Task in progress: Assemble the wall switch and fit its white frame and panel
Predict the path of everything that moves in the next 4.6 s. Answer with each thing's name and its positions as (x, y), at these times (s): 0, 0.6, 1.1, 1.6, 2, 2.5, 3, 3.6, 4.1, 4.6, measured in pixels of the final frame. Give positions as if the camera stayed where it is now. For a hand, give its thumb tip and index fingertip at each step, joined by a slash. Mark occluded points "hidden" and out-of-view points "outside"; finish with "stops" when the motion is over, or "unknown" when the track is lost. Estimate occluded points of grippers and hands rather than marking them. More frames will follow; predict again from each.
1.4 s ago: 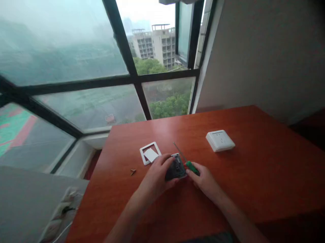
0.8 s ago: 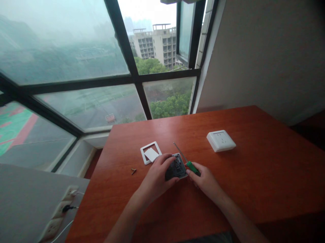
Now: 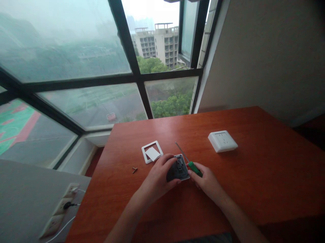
green-handled screwdriver: (191, 164) (192, 165) (193, 165) (195, 163) (215, 152) (219, 153) (220, 156) (214, 161) (208, 159) (205, 159)
left hand: (177, 182)/(180, 160) (134, 174)/(136, 170) (136, 171)/(139, 173) (153, 168)/(155, 169) (181, 164)/(184, 163) (181, 163)/(184, 163) (182, 163)/(184, 163) (182, 165)/(183, 164) (180, 177)/(180, 159) (181, 180)/(178, 159)
right hand: (188, 170)/(185, 169) (189, 170)/(187, 168) (189, 170)/(187, 168) (195, 169)/(193, 165) (225, 161)/(220, 150) (227, 161)/(224, 149) (227, 160)/(225, 155) (218, 161)/(218, 160) (210, 157)/(211, 156) (207, 157)/(208, 157)

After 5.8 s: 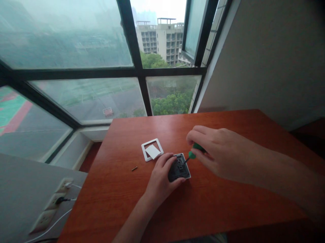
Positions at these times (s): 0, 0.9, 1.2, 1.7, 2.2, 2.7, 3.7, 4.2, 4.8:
right hand: (197, 150)/(195, 149) (192, 152)/(192, 150) (195, 151)/(194, 147) (192, 151)/(190, 148) (186, 147)/(192, 144) (188, 150)/(192, 147) (187, 148)/(193, 147) (193, 155)/(189, 151) (189, 147)/(195, 146)

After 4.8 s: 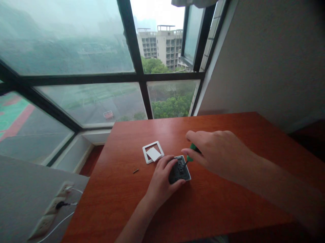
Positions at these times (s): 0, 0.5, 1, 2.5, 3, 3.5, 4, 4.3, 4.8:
green-handled screwdriver: (190, 157) (191, 156) (190, 155) (191, 154) (193, 153) (192, 152) (202, 151) (202, 157) (198, 167)
left hand: (183, 180)/(180, 160) (183, 181)/(180, 161) (182, 181)/(180, 161) (183, 181)/(181, 161) (183, 181)/(180, 161) (182, 181)/(180, 161) (183, 182)/(180, 161) (157, 171)/(156, 159) (136, 172)/(137, 176)
right hand: (188, 149)/(195, 147) (193, 154)/(190, 152) (189, 147)/(190, 145) (191, 152)/(192, 150) (192, 153)/(195, 152) (186, 152)/(195, 149) (200, 146)/(210, 144) (212, 153)/(214, 156) (201, 166)/(200, 173)

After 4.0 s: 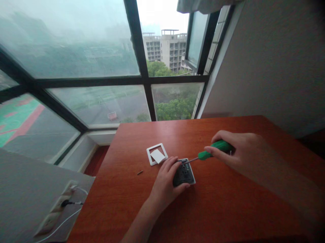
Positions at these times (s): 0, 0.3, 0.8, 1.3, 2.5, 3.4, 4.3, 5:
green-handled screwdriver: (207, 155) (207, 161) (203, 171) (204, 173) (205, 172) (193, 166) (173, 160) (173, 156)
square switch base with dark mechanism: (183, 173) (182, 173) (182, 173) (182, 173) (182, 173) (182, 173) (182, 179) (181, 179)
small metal screw: (140, 172) hidden hidden hidden (174, 172) (172, 171) hidden hidden
left hand: (187, 185)/(184, 164) (161, 173)/(160, 160) (140, 173)/(141, 178) (148, 177)/(150, 178) (170, 175)/(174, 174) (172, 174)/(175, 174) (171, 173)/(171, 177) (173, 168)/(173, 176)
right hand: (206, 150)/(215, 148) (217, 157)/(219, 160) (206, 170)/(204, 177) (206, 174)/(203, 178) (213, 180)/(207, 174) (198, 168)/(196, 167) (166, 158)/(170, 158) (169, 159)/(172, 157)

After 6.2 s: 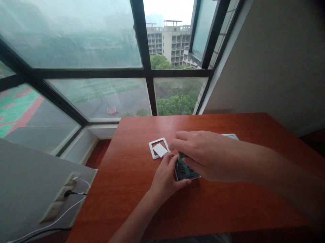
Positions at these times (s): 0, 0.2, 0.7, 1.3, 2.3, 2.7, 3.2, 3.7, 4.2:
green-handled screwdriver: (181, 157) (182, 152) (183, 151) (183, 153) (182, 152) (181, 155) stops
right hand: (187, 160)/(179, 159) (180, 152)/(181, 150) (179, 152)/(183, 149) (184, 153)/(183, 149) (180, 153)/(181, 150) (183, 156)/(181, 152) (183, 157)/(181, 153) (182, 159)/(179, 157) (178, 157)/(180, 155)

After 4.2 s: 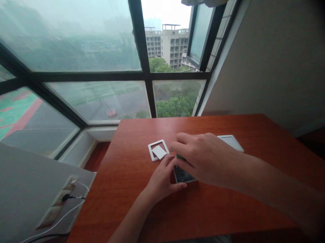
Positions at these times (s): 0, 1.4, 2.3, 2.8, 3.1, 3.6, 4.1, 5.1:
left hand: (185, 186)/(183, 161) (179, 165)/(179, 169) (179, 166)/(181, 168) (179, 166)/(180, 168) (183, 183)/(185, 163) (184, 183)/(185, 166) (184, 183)/(184, 164) (184, 183)/(183, 164)
right hand: (177, 158)/(178, 156) (181, 160)/(179, 156) (186, 159)/(182, 158) (179, 159)/(181, 153) (184, 157)/(185, 158) (184, 161)/(181, 157) (180, 155)/(186, 153) (181, 162)/(179, 162)

